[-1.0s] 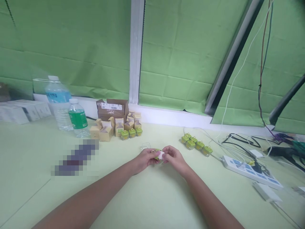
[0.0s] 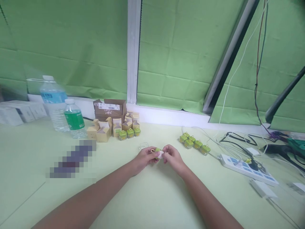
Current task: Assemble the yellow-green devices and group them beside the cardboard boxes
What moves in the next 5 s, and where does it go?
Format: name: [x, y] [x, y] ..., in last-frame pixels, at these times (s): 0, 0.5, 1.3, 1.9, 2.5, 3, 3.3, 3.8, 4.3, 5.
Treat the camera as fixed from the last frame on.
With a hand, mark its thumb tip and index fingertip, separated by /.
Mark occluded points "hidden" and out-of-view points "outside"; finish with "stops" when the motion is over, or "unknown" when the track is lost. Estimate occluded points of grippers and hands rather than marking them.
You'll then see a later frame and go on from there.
yellow-green device: [158, 153] [158, 155] [164, 149] [158, 157] [156, 153] [145, 144] [119, 140] [116, 136] stops
clear plastic cover: [143, 147] [143, 147] [151, 152] hidden hidden hidden hidden hidden hidden hidden
left hand: [160, 153]/[161, 153] [163, 159]/[163, 156] [152, 158]/[154, 145] [158, 164]/[161, 152] [157, 157]/[158, 150] [144, 148]/[145, 143] [120, 144]/[121, 139] [116, 138]/[116, 132] [125, 137]/[122, 135] [129, 143]/[125, 145]
right hand: [163, 155]/[164, 152] [161, 152]/[160, 152] [165, 145]/[164, 147] [158, 152]/[156, 153] [168, 145]/[167, 146] [172, 146]/[171, 146] [173, 146]/[171, 146] [174, 146]/[172, 146] [180, 143]/[179, 141] [189, 143]/[190, 141]

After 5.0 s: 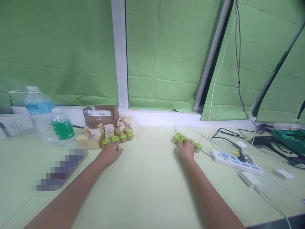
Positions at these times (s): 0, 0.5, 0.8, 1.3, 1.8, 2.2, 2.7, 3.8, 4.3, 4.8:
yellow-green device: [182, 142] [182, 142] [154, 153] [147, 158] [157, 151] [150, 157] [151, 160] [142, 154] [141, 156] [144, 154]
white device insert: hidden hidden hidden hidden [155, 154] [151, 161] [149, 165] [157, 152] [158, 153] hidden
left hand: [122, 148]/[118, 151] [137, 154]/[130, 161] [143, 158]/[133, 163] [149, 165]/[143, 161] [138, 152]/[133, 144] [147, 163]/[154, 154] [145, 169]/[158, 157] [143, 160]/[145, 154] [139, 162]/[144, 153] [149, 158]/[150, 151]
right hand: [181, 142]/[182, 140] [179, 141]/[178, 143] [158, 148]/[157, 150] [150, 153]/[149, 155] [158, 145]/[160, 149] [149, 154]/[150, 155] [147, 165]/[146, 159] [154, 154]/[156, 151] [159, 157]/[159, 151] [153, 156]/[150, 152]

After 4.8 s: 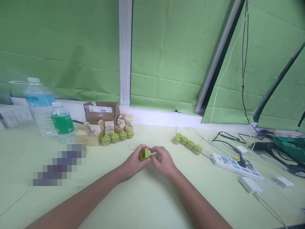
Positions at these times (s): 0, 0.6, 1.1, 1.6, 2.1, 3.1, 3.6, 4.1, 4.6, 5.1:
yellow-green device: [145, 154] [144, 157] [144, 159] [143, 159] [143, 163] [139, 151] [137, 154] [136, 154] [137, 151] [139, 157]
small yellow ring piece: [152, 154] [150, 155] hidden hidden hidden hidden hidden [153, 167] stops
left hand: [150, 158]/[150, 151] [150, 163]/[151, 156] [147, 165]/[150, 161] [149, 164]/[151, 159] [148, 166]/[149, 164] [146, 150]/[145, 153] [140, 143]/[141, 152] [138, 141]/[140, 152] [144, 145]/[141, 151] [141, 148]/[139, 149]
right hand: [154, 156]/[151, 152] [151, 156]/[148, 155] [150, 160]/[145, 161] [148, 158]/[143, 156] [146, 162]/[142, 163] [149, 165]/[145, 162] [154, 157]/[152, 157] [159, 155]/[158, 153] [156, 157]/[154, 153] [157, 157]/[154, 154]

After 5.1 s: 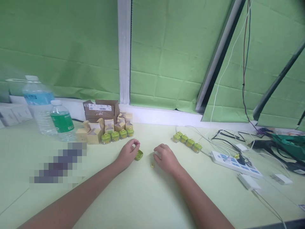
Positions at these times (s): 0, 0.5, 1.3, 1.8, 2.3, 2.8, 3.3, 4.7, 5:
yellow-green device: [139, 155] [137, 155] [137, 155] [137, 155] [138, 154] [144, 157] [144, 161] stops
small yellow ring piece: [152, 165] [152, 165] hidden hidden [153, 154] [148, 154] hidden hidden hidden
left hand: [141, 146]/[139, 147] [133, 139]/[122, 145] [134, 141]/[125, 148] [136, 141]/[126, 150] [143, 156]/[140, 152] [146, 163]/[148, 157] [148, 168]/[150, 162] [146, 166]/[151, 161] [146, 166]/[150, 162]
right hand: [156, 155]/[153, 152] [157, 153]/[155, 152] [156, 163]/[155, 167] [155, 160]/[154, 164] [157, 157]/[152, 154] [152, 157]/[146, 157] [151, 162]/[146, 165] [150, 163]/[146, 166] [149, 164]/[146, 168]

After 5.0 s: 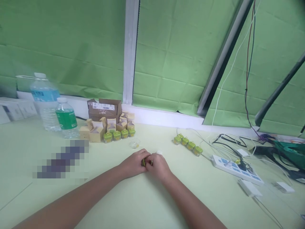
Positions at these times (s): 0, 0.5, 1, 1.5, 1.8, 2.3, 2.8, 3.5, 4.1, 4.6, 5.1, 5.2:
yellow-green device: [144, 162] [145, 160] [147, 159] [148, 158] [149, 158] [152, 155] [151, 154] [152, 154] [143, 153] [143, 153] [143, 156] [143, 156]
white device insert: [160, 153] hidden hidden hidden hidden hidden hidden hidden [159, 153] [154, 150] [148, 154] [148, 154]
left hand: [146, 167]/[151, 162] [148, 166]/[150, 161] [148, 164]/[152, 160] [149, 164]/[155, 156] [152, 165]/[156, 157] [148, 156]/[151, 150] [147, 153]/[144, 158] [149, 161]/[151, 143] [150, 156]/[147, 150] [148, 156]/[147, 149] [148, 158]/[148, 153] [147, 158]/[148, 154]
right hand: [150, 164]/[147, 168] [152, 162]/[146, 164] [152, 159]/[152, 157] [148, 157]/[145, 158] [148, 158]/[147, 159] [149, 155]/[150, 157] [149, 153]/[148, 152] [151, 155]/[153, 151] [159, 154]/[159, 148] [152, 151]/[155, 149] [147, 157]/[151, 153] [146, 157]/[150, 153]

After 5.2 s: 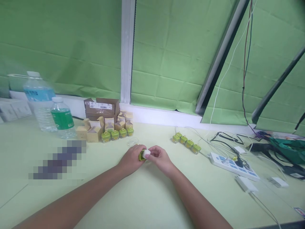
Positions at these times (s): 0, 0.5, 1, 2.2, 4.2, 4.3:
right hand: [144, 157]/[149, 153] [143, 159]/[146, 155] [143, 159]/[141, 155] [142, 158]/[141, 153] unknown

